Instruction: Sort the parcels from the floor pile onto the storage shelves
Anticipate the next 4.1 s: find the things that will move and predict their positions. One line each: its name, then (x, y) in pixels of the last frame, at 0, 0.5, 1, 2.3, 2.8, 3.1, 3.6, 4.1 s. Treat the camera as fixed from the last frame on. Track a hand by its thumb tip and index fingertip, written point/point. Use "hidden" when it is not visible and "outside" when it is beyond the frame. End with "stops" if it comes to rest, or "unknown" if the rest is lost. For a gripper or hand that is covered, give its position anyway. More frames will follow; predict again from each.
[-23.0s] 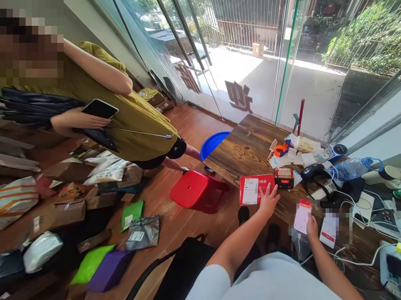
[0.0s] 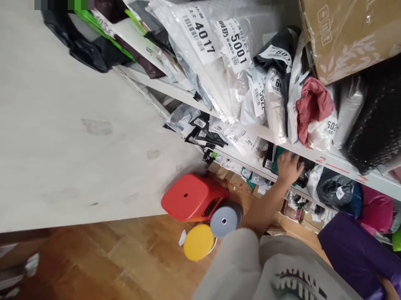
bright green mailer bag: (397, 239) (397, 239) (397, 239) hidden hidden hidden (390, 215) (400, 221)
purple wrapped parcel: hidden (349, 248) outside outside outside outside outside outside

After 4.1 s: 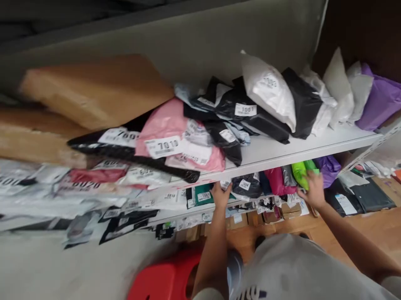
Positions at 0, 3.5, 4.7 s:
right hand: (297, 187)/(299, 175) (375, 167)/(376, 160) (270, 111)/(281, 95)

